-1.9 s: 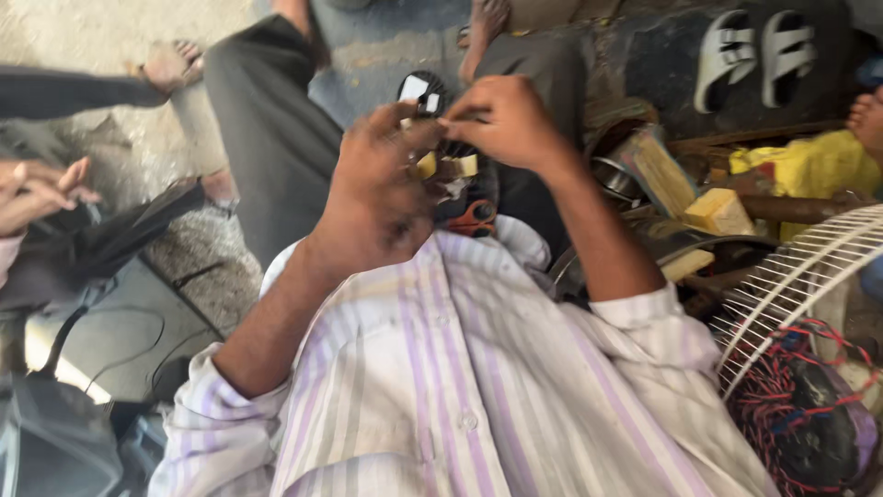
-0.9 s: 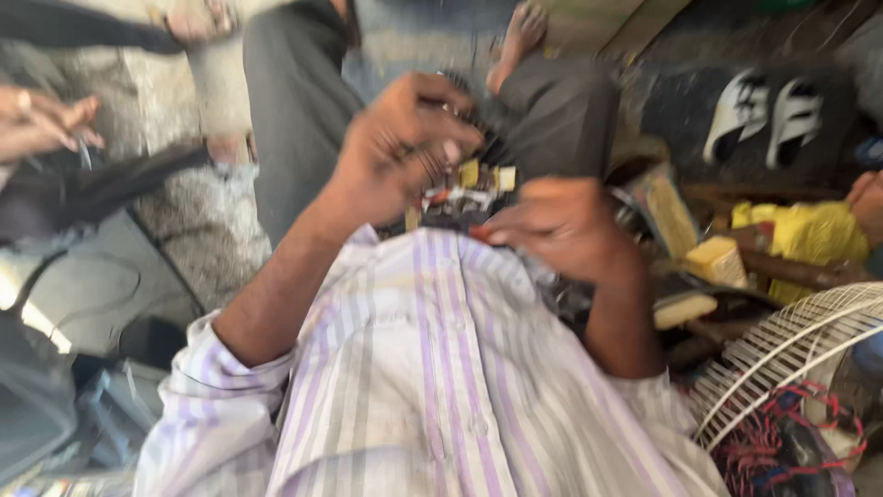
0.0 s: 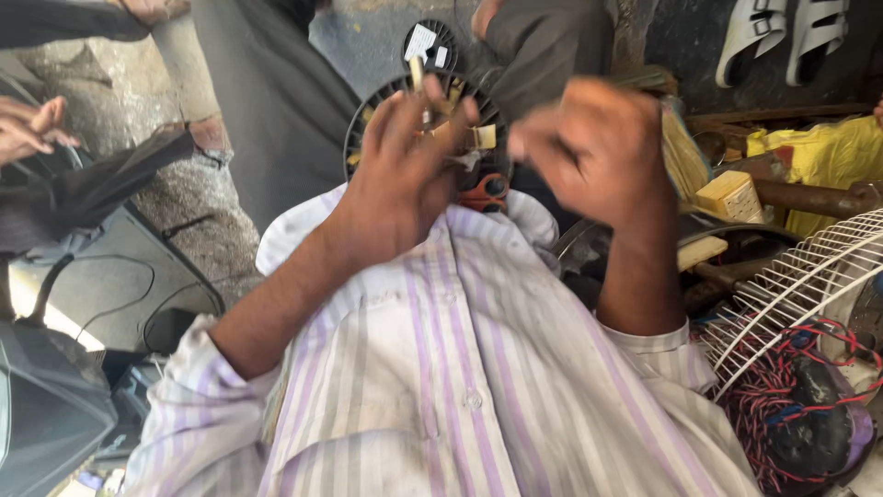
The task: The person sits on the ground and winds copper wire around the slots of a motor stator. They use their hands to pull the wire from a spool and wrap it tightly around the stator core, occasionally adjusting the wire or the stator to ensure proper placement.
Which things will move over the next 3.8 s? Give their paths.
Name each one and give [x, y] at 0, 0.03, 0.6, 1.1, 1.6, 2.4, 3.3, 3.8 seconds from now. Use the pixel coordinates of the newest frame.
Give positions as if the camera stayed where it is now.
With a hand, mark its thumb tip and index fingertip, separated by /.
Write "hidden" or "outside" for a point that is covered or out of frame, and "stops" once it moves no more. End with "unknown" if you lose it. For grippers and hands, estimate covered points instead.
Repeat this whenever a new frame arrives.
motor stator with metal shaft: [436, 144] [429, 149] [437, 155] [425, 148] [422, 156] [429, 162] [434, 147] [445, 131]
thin copper wire: hidden hidden hidden hidden hidden hidden [448, 57] [466, 82]
left hand: [431, 176]/[439, 129] [433, 176]/[439, 139] [427, 147]/[438, 132] [452, 124]/[461, 108] [459, 102]/[433, 81] [430, 94]/[421, 78] [449, 78]/[449, 71] [451, 148]/[455, 128]
right hand: [501, 132]/[509, 144] [492, 119]/[501, 125] [483, 213]/[478, 212] [450, 198]/[467, 186] [459, 90]/[472, 84] [465, 217]/[473, 208] [464, 88]/[474, 80] [469, 89]/[478, 69]

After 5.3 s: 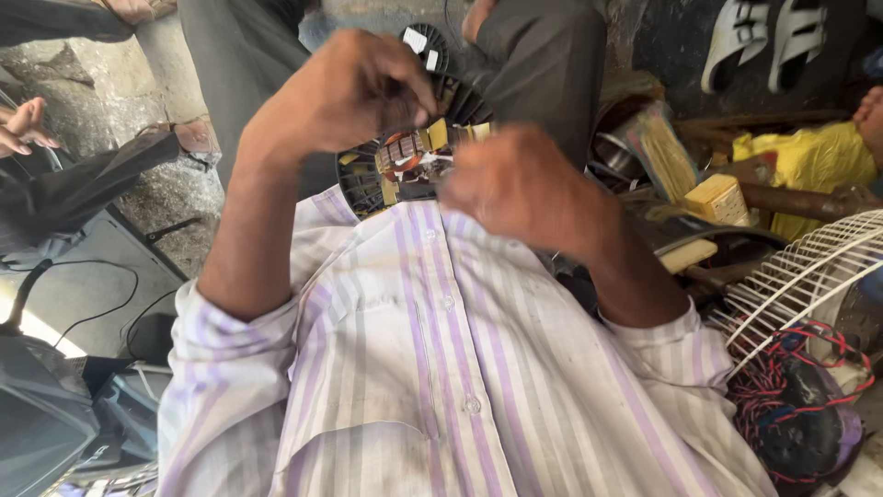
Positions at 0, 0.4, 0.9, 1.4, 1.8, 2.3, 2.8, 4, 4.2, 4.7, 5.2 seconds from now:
motor stator with metal shaft: [425, 146] [451, 146] [455, 138] [448, 146] [434, 154] [419, 162] [444, 143] [445, 145] [437, 158] stops
thin copper wire: hidden [462, 66] [469, 85] hidden hidden hidden [463, 105] hidden hidden [456, 108] hidden
left hand: [440, 117]/[454, 106] [458, 111]/[454, 102] [450, 148]/[457, 145] [434, 180]/[451, 159] [427, 115]/[430, 105] [441, 108]/[452, 100] [450, 183]/[442, 172] [447, 184]/[464, 160] [468, 101]/[450, 91] [433, 177]/[426, 147] [440, 177]/[434, 116]
right hand: [459, 188]/[481, 183] [475, 62]/[481, 54] [481, 70]/[485, 63] [481, 107]/[491, 92] [460, 221]/[472, 208] [455, 181]/[469, 176] [466, 98]/[470, 93] [482, 102]/[493, 94] unknown

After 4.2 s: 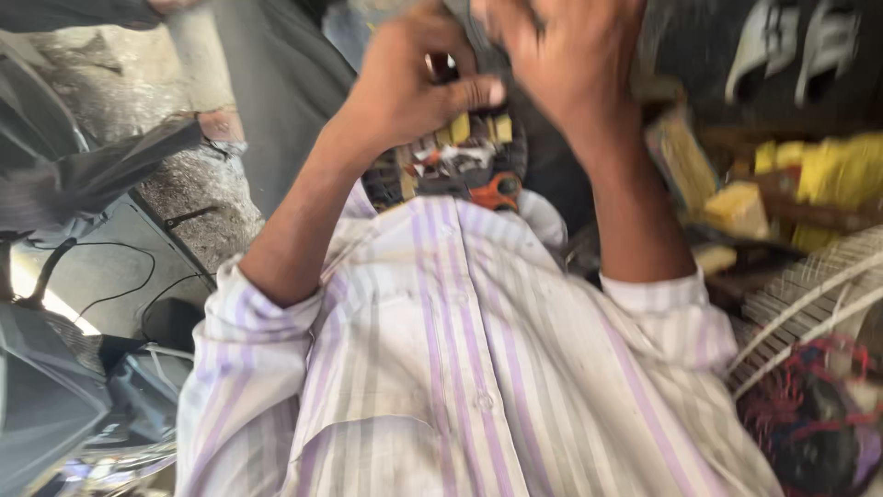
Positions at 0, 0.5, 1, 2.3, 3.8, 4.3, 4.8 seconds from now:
motor stator with metal shaft: [450, 138] [447, 134] [449, 134] [465, 141] [470, 139] [472, 135] [491, 120]
thin copper wire: hidden [470, 90] hidden [478, 131] hidden hidden [503, 76]
left hand: [484, 79]/[466, 69] [445, 156]/[440, 123] [452, 160]/[448, 95] [465, 152]/[466, 115] [499, 100]/[504, 87] [515, 84]/[496, 73] [479, 112]/[489, 92]

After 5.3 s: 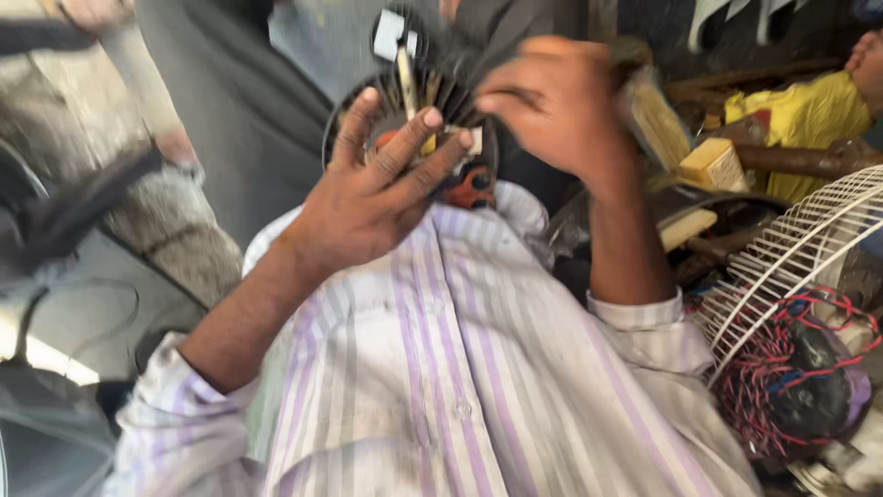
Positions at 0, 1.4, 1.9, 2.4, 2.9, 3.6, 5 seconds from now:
left hand: [433, 167]/[447, 143] [415, 168]/[427, 154] [427, 106]/[442, 93] [438, 79]/[438, 65] [448, 91]/[444, 78] [442, 91]/[440, 72] [424, 153]/[440, 142]
right hand: [475, 100]/[477, 97] [465, 182]/[467, 174] [451, 208]/[466, 198] [457, 88]/[469, 90] [455, 34]/[483, 40] [432, 141]/[452, 134] [475, 199]/[494, 194]

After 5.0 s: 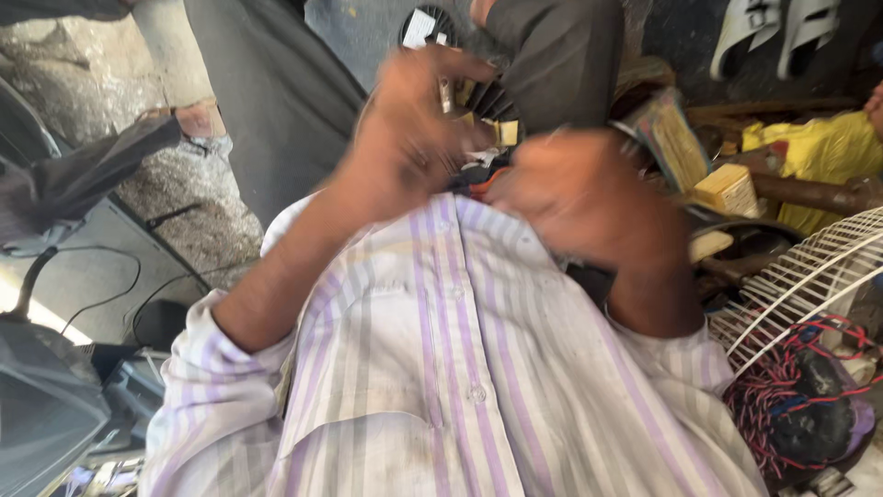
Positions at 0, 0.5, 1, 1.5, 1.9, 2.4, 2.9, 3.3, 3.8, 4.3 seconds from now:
motor stator with metal shaft: [458, 138] [424, 140] [454, 131] [447, 126] [429, 139] [457, 119] [450, 132] [447, 123] [491, 154] [468, 142]
thin copper wire: hidden hidden hidden [510, 88] [502, 82] [493, 74] hidden hidden hidden hidden
left hand: [453, 134]/[472, 124] [463, 82]/[455, 68] [479, 76]/[459, 61] [457, 167]/[462, 143] [453, 70]/[449, 61] [449, 163]/[449, 143] [449, 126]/[457, 103] [441, 163]/[443, 121] [496, 180]/[504, 151] [465, 188]/[463, 149]
right hand: [499, 187]/[519, 184] [463, 100]/[482, 90] [495, 24]/[496, 19] [510, 78]/[519, 67] [465, 110]/[491, 108] [496, 54]/[501, 46] [476, 215]/[481, 205] [496, 50]/[506, 31] [505, 161]/[531, 122] [501, 152]/[505, 121]

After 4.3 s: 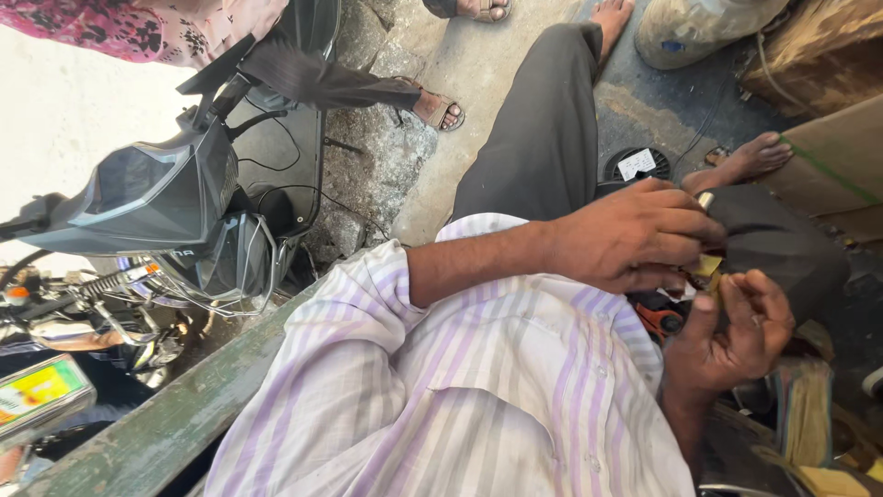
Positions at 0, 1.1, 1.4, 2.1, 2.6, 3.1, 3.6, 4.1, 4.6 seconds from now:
motor stator with metal shaft: [694, 266] [698, 269] [696, 264] [642, 254] [632, 244] [615, 241] [638, 231] [642, 231] [634, 236]
left hand: [673, 293]/[701, 268] [684, 281]/[708, 265] [686, 276]/[706, 261] [663, 236]/[675, 231] [657, 279]/[660, 270] [694, 221]/[711, 213] [751, 223]/[742, 207] [735, 259]/[753, 240] [658, 269]/[698, 262]
right hand: [702, 293]/[724, 276] [728, 279]/[720, 256] [725, 275]/[726, 258] [639, 321]/[652, 310] [760, 260]/[774, 254] [658, 299]/[672, 306] [762, 214]/[774, 216] [785, 195]/[797, 193] [717, 286]/[728, 281]

